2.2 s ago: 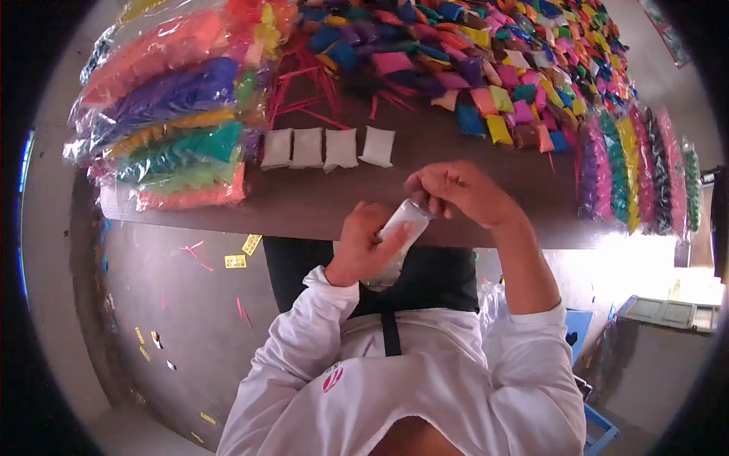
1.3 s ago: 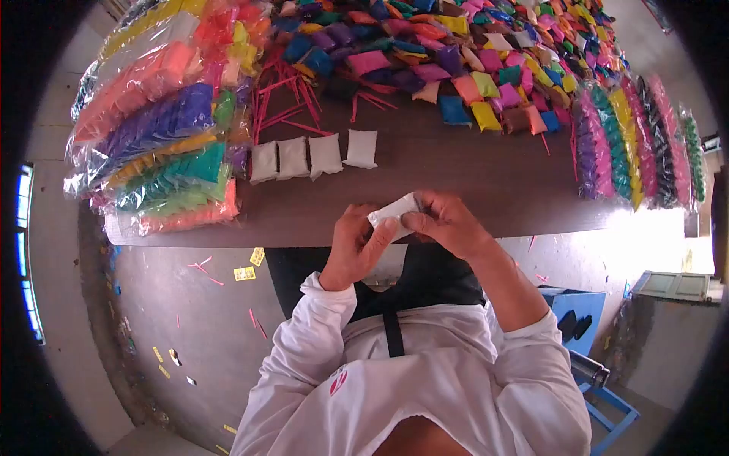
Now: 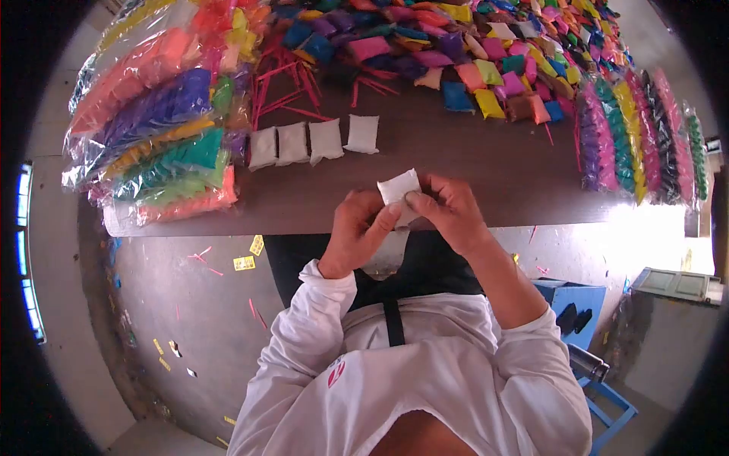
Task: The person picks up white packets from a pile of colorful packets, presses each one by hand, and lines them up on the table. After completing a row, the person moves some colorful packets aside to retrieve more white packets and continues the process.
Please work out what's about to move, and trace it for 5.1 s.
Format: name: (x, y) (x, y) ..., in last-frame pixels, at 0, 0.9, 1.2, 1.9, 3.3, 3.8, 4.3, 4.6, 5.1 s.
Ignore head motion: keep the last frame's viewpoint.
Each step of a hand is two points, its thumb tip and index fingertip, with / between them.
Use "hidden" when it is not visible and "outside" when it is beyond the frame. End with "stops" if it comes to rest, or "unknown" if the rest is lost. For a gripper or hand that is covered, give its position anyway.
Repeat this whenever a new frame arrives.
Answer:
white packet: (400, 194) (404, 200) (405, 200) (400, 136) stops
white packet: hidden hidden hidden hidden (544, 30) (539, 27) (538, 20) (542, 70) (468, 154)
left hand: (394, 206)/(397, 209) (387, 200)/(388, 210) (393, 204)/(390, 214) (396, 207)/(381, 221) (407, 192)/(401, 208) (401, 196)/(396, 213) (408, 196)/(401, 212) (425, 188)/(409, 205) (414, 190)/(395, 208)
right hand: (408, 196)/(404, 197) (406, 194)/(400, 196) (409, 188)/(403, 193) (403, 134)/(413, 107) (552, 56)/(554, 55) (527, 30)/(530, 25) (531, 26)/(536, 22) (530, 85)/(533, 72) (467, 170)/(477, 153)

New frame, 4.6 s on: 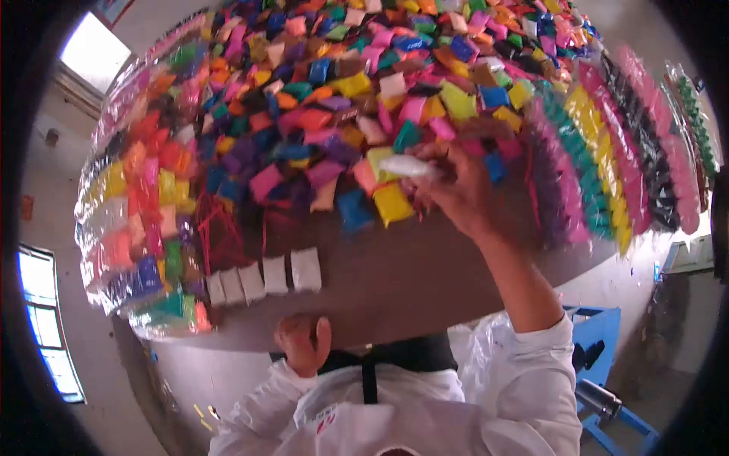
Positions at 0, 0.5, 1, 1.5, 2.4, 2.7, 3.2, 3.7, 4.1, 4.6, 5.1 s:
white packet: (408, 168) (352, 289) (333, 269) (330, 272) (311, 331) (311, 333) (314, 332) (315, 331) (319, 329) (337, 309) (330, 273)
left hand: (326, 320)/(316, 335) (314, 325)/(304, 340) (315, 326)/(307, 339) (317, 326)/(308, 340) (315, 339)/(311, 340) (314, 340)/(314, 340) (314, 339)/(313, 339) (314, 340)/(309, 341) (316, 342)/(311, 342) (323, 337)/(313, 342) (324, 336)/(311, 346)
right hand: (416, 178)/(419, 156) (364, 296)/(373, 275) (341, 264)/(359, 259) (336, 268)/(357, 269) (318, 331)/(321, 317) (316, 328)/(313, 319) (311, 329)/(309, 323) (320, 327)/(315, 322) (326, 326)/(323, 327) (336, 311)/(341, 286) (333, 270)/(342, 249)

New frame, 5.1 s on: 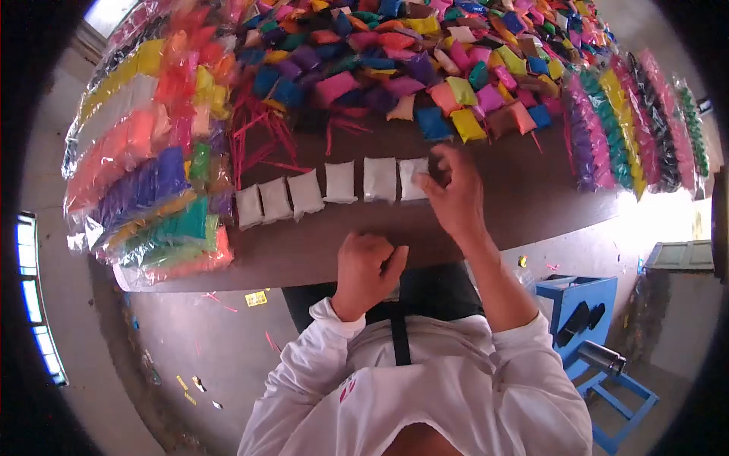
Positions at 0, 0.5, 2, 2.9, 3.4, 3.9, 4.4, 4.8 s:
white packet: hidden (550, 34) (542, 15) (388, 255) (400, 248) (407, 251) (398, 250) (398, 247)
left hand: (402, 251)/(385, 264) (403, 248)/(387, 263) (401, 244)/(386, 262) (377, 245)/(382, 256) (383, 247)/(388, 259) (408, 267)/(397, 258) (404, 262)/(400, 250) (409, 263)/(395, 262)
right hand: (419, 175)/(432, 153) (422, 181)/(424, 183) (535, 16)/(547, 15) (406, 257)/(391, 243) (403, 262)/(398, 233) (416, 243)/(400, 231) (401, 246)/(392, 244) (405, 242)/(397, 244)

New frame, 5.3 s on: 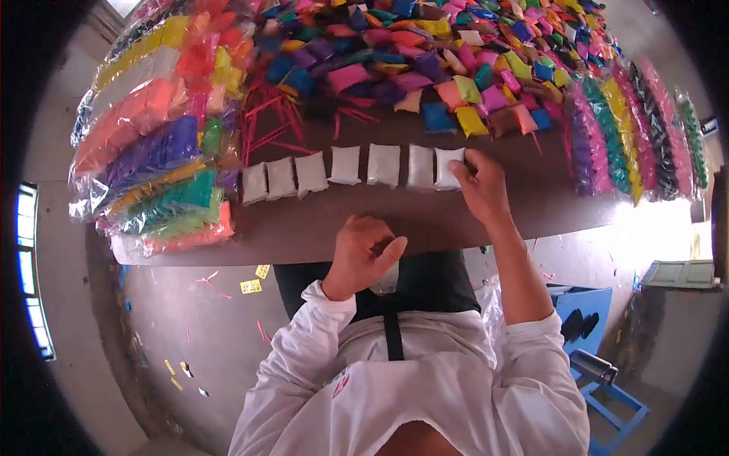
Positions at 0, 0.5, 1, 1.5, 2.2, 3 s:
right hand: (451, 165)/(459, 160) (424, 171)/(427, 141) (380, 173)/(378, 141) (330, 180)/(326, 148) (433, 180)/(443, 146) (451, 166)/(458, 153)

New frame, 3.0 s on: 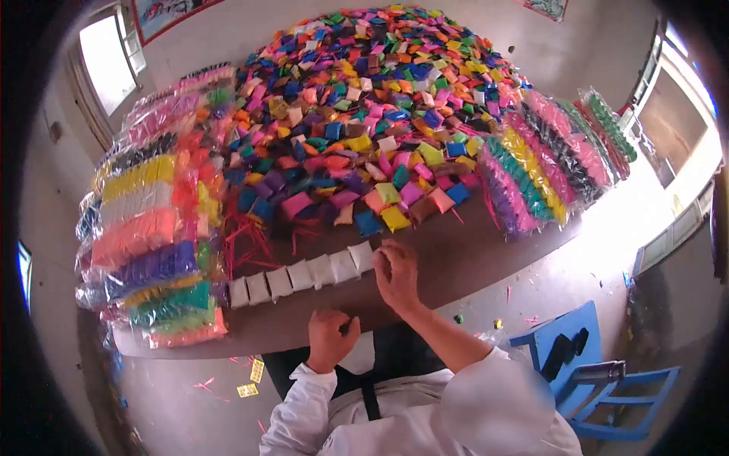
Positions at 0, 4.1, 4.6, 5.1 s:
white packet: hidden (472, 140) (478, 221) (379, 288)
white packet: hidden (454, 146) (466, 229) (468, 228)
white packet: hidden (461, 138) (468, 209) (469, 210)
left hand: (356, 322)/(346, 328) (350, 322)/(342, 326) (360, 309)/(347, 316) (358, 306)/(351, 312)
right hand: (378, 258)/(381, 247) (461, 151)/(464, 138) (472, 231)/(480, 213) (373, 293)/(372, 294)

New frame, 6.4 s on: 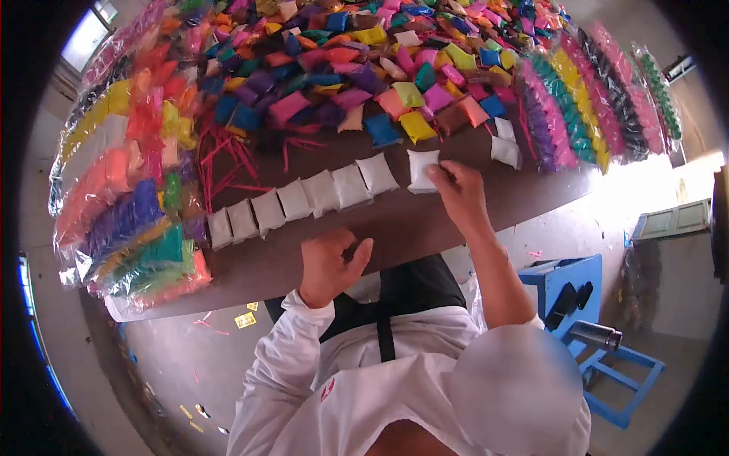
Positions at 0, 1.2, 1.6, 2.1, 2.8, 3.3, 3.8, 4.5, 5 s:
white packet: (424, 170) hidden (411, 177) stops
white packet: (505, 152) (505, 152) (505, 152) (503, 154) (363, 223) (365, 231) (364, 233) (370, 238) (440, 171)
right hand: (429, 170)/(435, 176) (381, 184)/(383, 170) (440, 162)/(442, 151) (500, 156)/(508, 141) (362, 226)/(362, 211) (375, 241)/(376, 233) (365, 238)/(362, 233) (375, 243)/(369, 232) (445, 166)/(450, 157)

